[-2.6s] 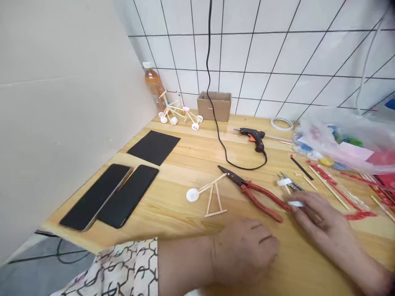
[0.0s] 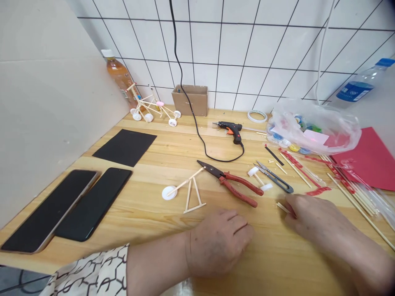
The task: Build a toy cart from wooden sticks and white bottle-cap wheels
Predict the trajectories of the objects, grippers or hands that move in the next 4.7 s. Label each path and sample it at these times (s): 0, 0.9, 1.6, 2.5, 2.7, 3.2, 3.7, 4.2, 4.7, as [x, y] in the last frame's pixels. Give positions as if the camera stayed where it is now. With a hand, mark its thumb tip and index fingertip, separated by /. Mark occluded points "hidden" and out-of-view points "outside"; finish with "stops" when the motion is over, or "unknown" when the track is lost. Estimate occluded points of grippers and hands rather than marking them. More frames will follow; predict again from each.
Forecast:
pair of short wooden sticks: [285, 209] [255, 226] [256, 224] [256, 220] [256, 219] [257, 222] [253, 226] [251, 229] [249, 233]
left hand: [246, 243]/[246, 240] [248, 231]/[245, 230] [248, 232]/[246, 229] [250, 231]/[245, 244] [252, 231]/[247, 245] [257, 233]/[251, 247] [256, 239]/[251, 246] [251, 237]/[244, 250] [258, 241]/[252, 246]
right hand: [291, 212]/[294, 220] [262, 226]/[257, 229] [253, 225]/[257, 230] [257, 219]/[256, 218] [263, 212]/[260, 206] [265, 214]/[261, 212] [258, 220]/[257, 221] [257, 226]/[253, 221] [256, 226]/[255, 227]

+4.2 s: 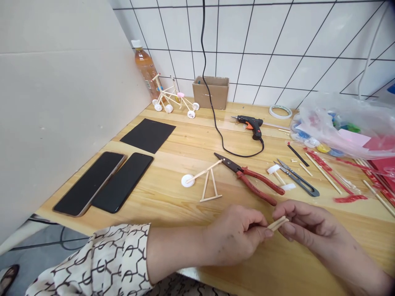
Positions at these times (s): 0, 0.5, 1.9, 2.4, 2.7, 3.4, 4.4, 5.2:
pair of short wooden sticks: [275, 225] [273, 229] [271, 229] [269, 229] [269, 227] [272, 202] [223, 146] [222, 147]
left hand: [271, 234]/[262, 246] [279, 240]/[271, 244] [274, 237]/[265, 243] [271, 238]/[265, 243] [270, 234]/[264, 240] [271, 205]/[274, 215] [220, 149]/[220, 148] [221, 152]/[218, 152]
right hand: [279, 225]/[273, 220] [278, 224]/[275, 226] [272, 227]/[272, 230] [273, 224]/[276, 233] [273, 221]/[274, 230] [276, 198]/[279, 205] [227, 137]/[235, 146] [228, 141]/[234, 150]

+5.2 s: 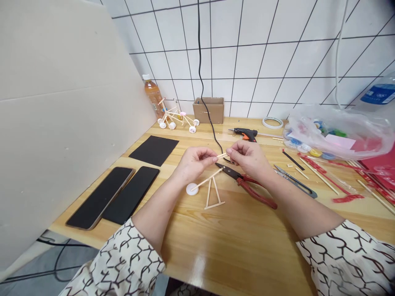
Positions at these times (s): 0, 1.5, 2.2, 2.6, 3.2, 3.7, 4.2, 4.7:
pair of short wooden sticks: [222, 155] [212, 148] stops
red-handled pliers: [243, 180] [282, 148] [284, 151] [291, 147] [319, 155] [346, 207] hidden hidden
left hand: [220, 160]/[218, 160] [213, 151]/[210, 154] stops
right hand: [226, 150]/[232, 157] [283, 158]/[283, 152] [282, 157]/[285, 157] [287, 151]/[291, 153] [327, 163]/[325, 164] [352, 217]/[349, 213] unknown

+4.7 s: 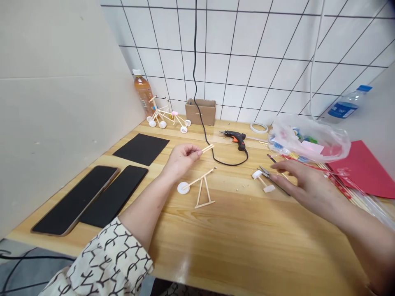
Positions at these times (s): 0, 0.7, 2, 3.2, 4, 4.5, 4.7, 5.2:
pair of short wooden sticks: [206, 150] [212, 154] [218, 161] [219, 158] stops
left hand: [206, 153]/[202, 155] [209, 157]/[208, 160] [212, 162]/[212, 167] [214, 161]/[213, 156] [213, 161]/[212, 156] [217, 159]/[215, 157] [215, 161]/[215, 162] [216, 162]/[216, 165]
right hand: [274, 174]/[272, 171] [220, 158]/[221, 155] [219, 162]/[221, 164] [226, 155]/[230, 159] [225, 156]/[230, 158] [226, 156]/[229, 159] [223, 159]/[226, 162] [221, 159]/[224, 161]

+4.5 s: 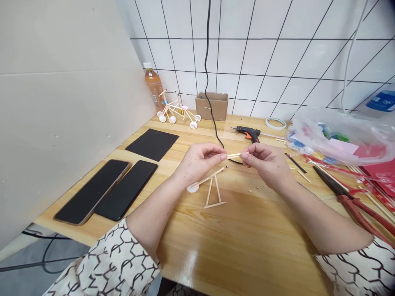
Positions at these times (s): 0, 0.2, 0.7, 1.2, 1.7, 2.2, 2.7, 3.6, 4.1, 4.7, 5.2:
pair of short wooden sticks: [233, 155] [232, 158] [234, 158] [240, 159] [244, 166] [243, 165] [244, 165] [270, 191] [268, 197] stops
gray thread snips: [303, 189] [303, 189] [303, 189] [303, 189] [303, 189] [303, 189] [303, 189] [299, 187] [293, 181] [304, 173] [310, 177]
left hand: [229, 157]/[228, 155] [228, 159]/[227, 161] [229, 161]/[229, 164] [236, 163]/[234, 167] [238, 171]/[240, 177] [238, 170]/[240, 175] [239, 170]/[238, 177] [264, 198]/[261, 205] [263, 203]/[263, 209] stops
right hand: [240, 155]/[244, 158] [237, 157]/[240, 161] [235, 157]/[238, 159] [233, 158]/[239, 164] [239, 169]/[242, 170] [239, 168]/[242, 169] [241, 168]/[244, 170] [291, 177]/[299, 179] [293, 183]/[296, 184] [304, 176]/[308, 180] [313, 181]/[313, 182]

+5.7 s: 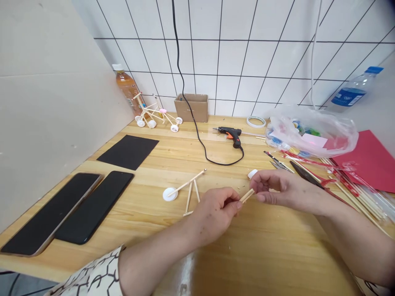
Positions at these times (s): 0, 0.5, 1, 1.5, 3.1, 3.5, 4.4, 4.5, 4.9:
stick axle with two white bottle-cap wheels: [254, 176] [254, 177] [254, 177] [254, 178] [234, 180] [235, 183] [236, 188] [236, 188] [238, 191]
pair of short wooden sticks: [246, 197] [241, 193] [240, 183] [234, 174] [232, 169] [234, 171] [238, 175] [238, 175] [241, 178]
left hand: [241, 204]/[240, 213] [241, 198]/[240, 205] [235, 191]/[234, 201] [231, 183]/[231, 193] [226, 177]/[233, 178] [229, 180]/[234, 181] [233, 183]/[237, 185] [233, 183]/[238, 186] [235, 187]/[238, 188]
right hand: [254, 198]/[254, 196] [242, 189]/[248, 194] [247, 176]/[248, 187] [253, 178]/[254, 178] [231, 202]/[221, 179] [235, 198]/[237, 171] [248, 179]/[255, 162] [250, 177]/[260, 160] [252, 172]/[252, 160]

